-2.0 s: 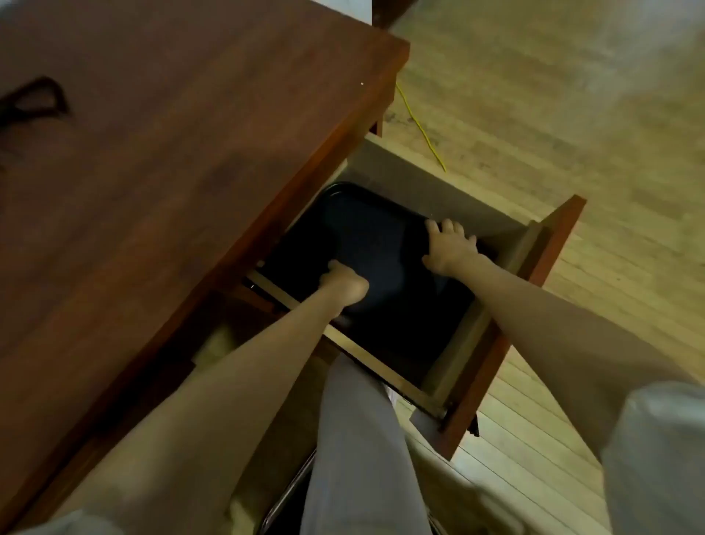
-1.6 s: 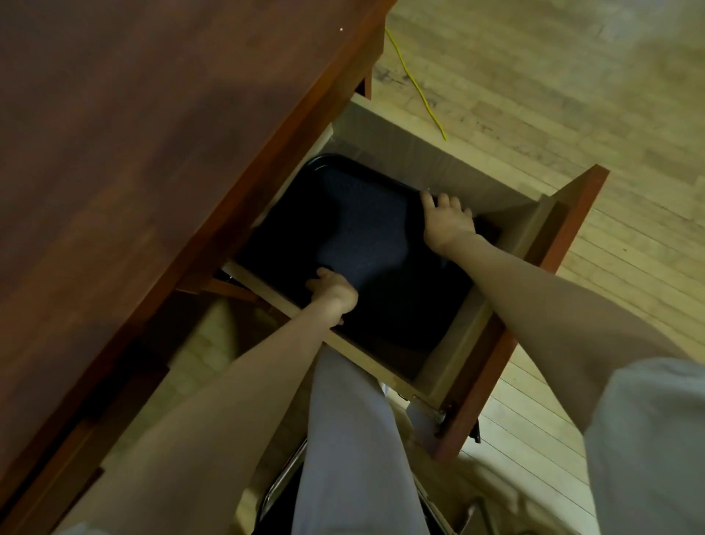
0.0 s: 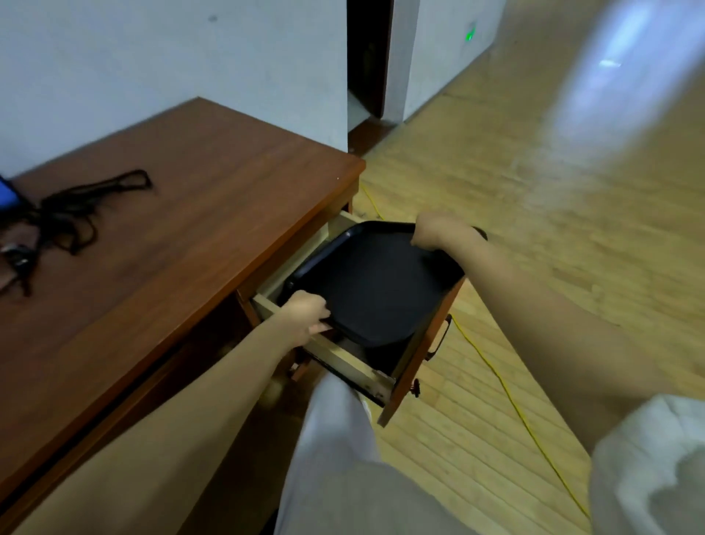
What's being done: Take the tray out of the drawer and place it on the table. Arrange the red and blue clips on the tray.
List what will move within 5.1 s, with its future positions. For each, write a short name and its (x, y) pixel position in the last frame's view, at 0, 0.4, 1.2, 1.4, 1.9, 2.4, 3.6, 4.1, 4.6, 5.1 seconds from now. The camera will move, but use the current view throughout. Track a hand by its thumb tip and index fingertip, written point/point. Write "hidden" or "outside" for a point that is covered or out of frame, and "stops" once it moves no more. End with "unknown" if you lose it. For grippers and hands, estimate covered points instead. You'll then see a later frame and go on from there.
black plastic tray: (380, 281) (379, 301) (27, 400) (2, 419) outside outside outside stops
left hand: (324, 308)/(333, 302) (303, 322)/(313, 305) outside outside outside outside outside outside outside outside
right hand: (421, 236)/(424, 243) (443, 249)/(447, 253) (169, 308)/(133, 295) (131, 308)/(94, 305) (131, 329)/(127, 295) (101, 296)/(104, 276) (3, 290)/outside outside outside outside

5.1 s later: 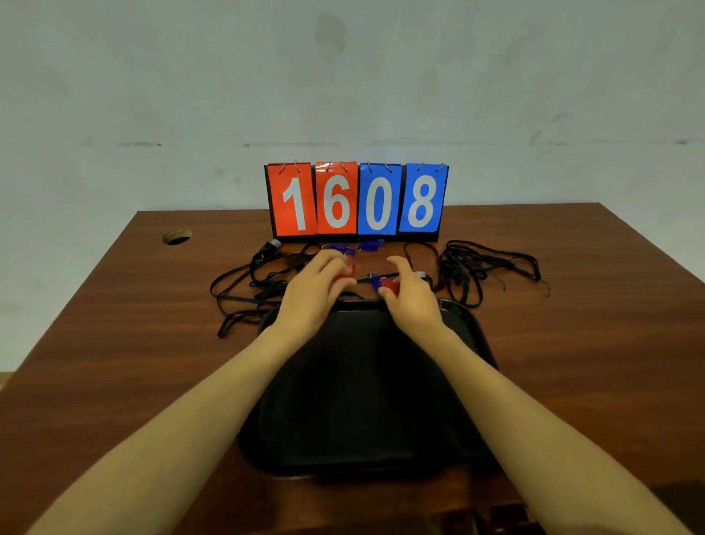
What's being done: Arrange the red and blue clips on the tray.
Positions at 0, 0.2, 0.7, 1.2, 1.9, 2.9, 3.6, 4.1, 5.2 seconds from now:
red whistle-shaped clip: (347, 268) (320, 320) (310, 350) (298, 342) (282, 332) (280, 324) (278, 327) (281, 329) (292, 325)
red whistle-shaped clip: (390, 287) (381, 305) (370, 334) (366, 344) (321, 329) (310, 321) (305, 321) (307, 323) hidden
left hand: (353, 277)/(348, 272) (328, 326)/(322, 323) (308, 350)/(295, 324) (311, 347)/(298, 320) (285, 334)/(289, 312) (288, 332)/(289, 313) (283, 335)/(285, 308) (286, 335)/(286, 307) (353, 267)/(353, 256)
right hand: (383, 285)/(390, 255) (372, 306)/(380, 276) (355, 336)/(362, 314) (362, 355)/(358, 328) (313, 344)/(314, 310) (298, 338)/(308, 310) (299, 337)/(311, 312) (298, 339)/(317, 321) (380, 260)/(383, 249)

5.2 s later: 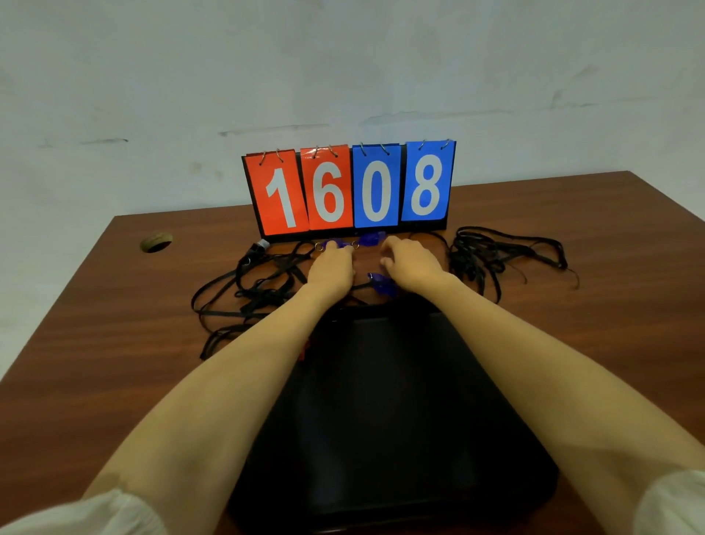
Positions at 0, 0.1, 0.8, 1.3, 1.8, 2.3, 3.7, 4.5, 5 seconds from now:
red whistle-shaped clip: hidden hidden (346, 309) (331, 335) (335, 352) (325, 342) (323, 340) stops
blue whistle-shaped clip: (383, 285) (383, 285) (378, 264) (372, 337) (373, 338) (352, 334) stops
left hand: (350, 267)/(350, 254) (349, 266)/(349, 252) (345, 321)/(349, 289) (343, 353)/(343, 325) (336, 361)/(337, 324) (323, 347)/(323, 320) (322, 348)/(319, 313) (328, 329)/(340, 291) (334, 253)/(336, 230)
right hand: (380, 257)/(384, 243) (371, 266)/(379, 248) (368, 266)/(378, 238) (362, 346)/(371, 323) (376, 347)/(365, 320) (347, 337)/(347, 316) (347, 348)/(351, 316) (360, 316)/(366, 297) (383, 250)/(370, 224)

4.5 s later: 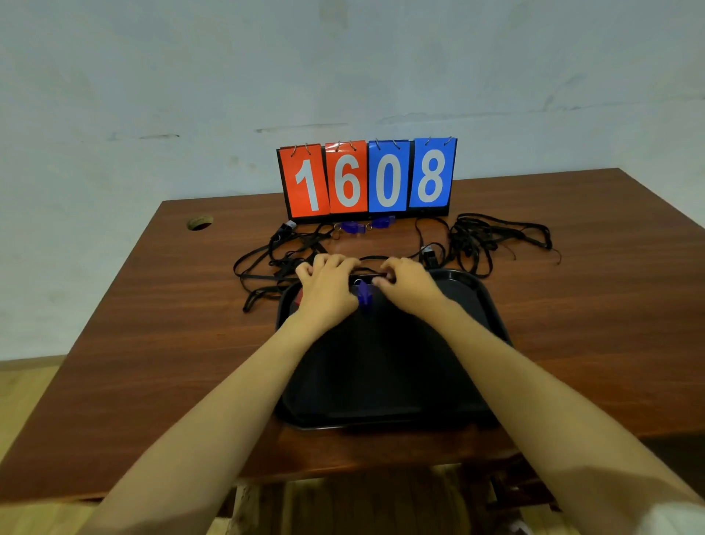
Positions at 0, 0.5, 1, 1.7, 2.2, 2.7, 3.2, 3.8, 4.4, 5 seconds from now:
blue whistle-shaped clip: (352, 228) (352, 228) (358, 240) (388, 240) (389, 291) (383, 295) (384, 297) (385, 296) (387, 294) (389, 292)
blue whistle-shaped clip: (381, 223) (380, 222) (380, 233) (425, 229) (429, 278) (429, 285) (419, 287) (406, 287) stops
left hand: (348, 286)/(358, 257) (352, 232)/(353, 213) (354, 243)/(357, 234) (397, 247)/(390, 218) (389, 301)/(387, 276) (390, 299)/(384, 276) (389, 300)/(386, 279) (384, 301)/(386, 286) (378, 282)/(378, 259) (297, 234)/(293, 219)
right hand: (373, 278)/(378, 265) (393, 230)/(382, 209) (384, 233)/(385, 224) (414, 231)/(422, 214) (415, 279)/(423, 267) (415, 288)/(422, 276) (418, 293)/(420, 276) (405, 290)/(410, 279) (395, 270)/(400, 253) (411, 248)/(415, 230)

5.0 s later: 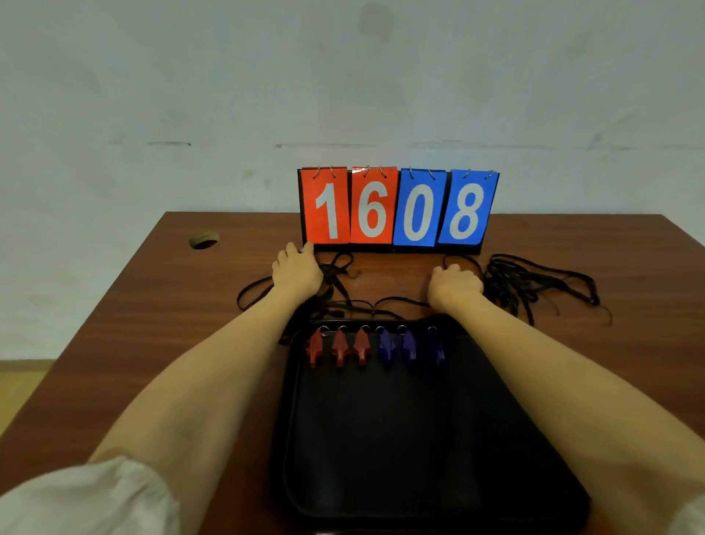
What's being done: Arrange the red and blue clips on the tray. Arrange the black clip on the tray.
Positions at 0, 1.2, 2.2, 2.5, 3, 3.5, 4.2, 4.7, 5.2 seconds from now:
black whistle-shaped clip: hidden (309, 254) (436, 301) (472, 351) (470, 374) (492, 374) (464, 355) (466, 353) (461, 350)
black whistle-shaped clip: hidden (435, 285) (513, 308) (518, 341) (506, 360) (520, 363) (488, 357) (489, 356) hidden
left hand: (312, 265)/(309, 246) (316, 257)/(313, 244) (443, 312)/(445, 289) (474, 359)/(478, 349) (473, 383)/(473, 363) (485, 385)/(490, 356) (467, 360)/(462, 332) (466, 362)/(465, 333) (425, 307)/(425, 292)
right hand: (441, 292)/(445, 271) (438, 281)/(430, 275) (503, 308)/(508, 293) (509, 336)/(510, 326) (495, 354)/(496, 340) (509, 360)/(510, 342) (484, 357)/(482, 333) (485, 360)/(478, 331) (462, 323)/(453, 299)

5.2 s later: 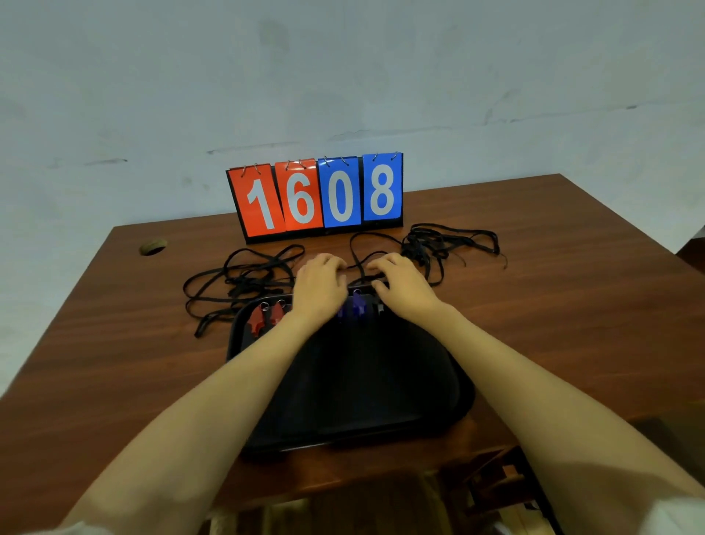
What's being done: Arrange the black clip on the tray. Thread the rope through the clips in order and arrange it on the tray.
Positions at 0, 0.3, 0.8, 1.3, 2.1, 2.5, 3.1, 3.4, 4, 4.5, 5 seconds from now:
tangle of black cords: (251, 285) (251, 285) (306, 275) (286, 244) (277, 228) (288, 240) (287, 242) (285, 241) (301, 234) (314, 226) (322, 229)
left hand: (342, 272)/(344, 260) (288, 276)/(294, 269) (306, 274)/(304, 277) (296, 229)/(290, 212) (260, 162)/(262, 169) (280, 168)/(288, 176) (285, 219)/(283, 230) (271, 218)/(271, 228) (293, 191)/(295, 171) (258, 198)/(265, 201) (304, 198)/(296, 199)
right hand: (375, 280)/(368, 263) (334, 270)/(327, 262) (326, 271)/(324, 280) (297, 212)/(296, 219) (377, 75)/(366, 82) (347, 179)/(331, 177) (341, 164)/(335, 174) (357, 190)/(359, 201) (301, 197)/(307, 206) (350, 177)/(352, 192) (320, 176)/(330, 200)

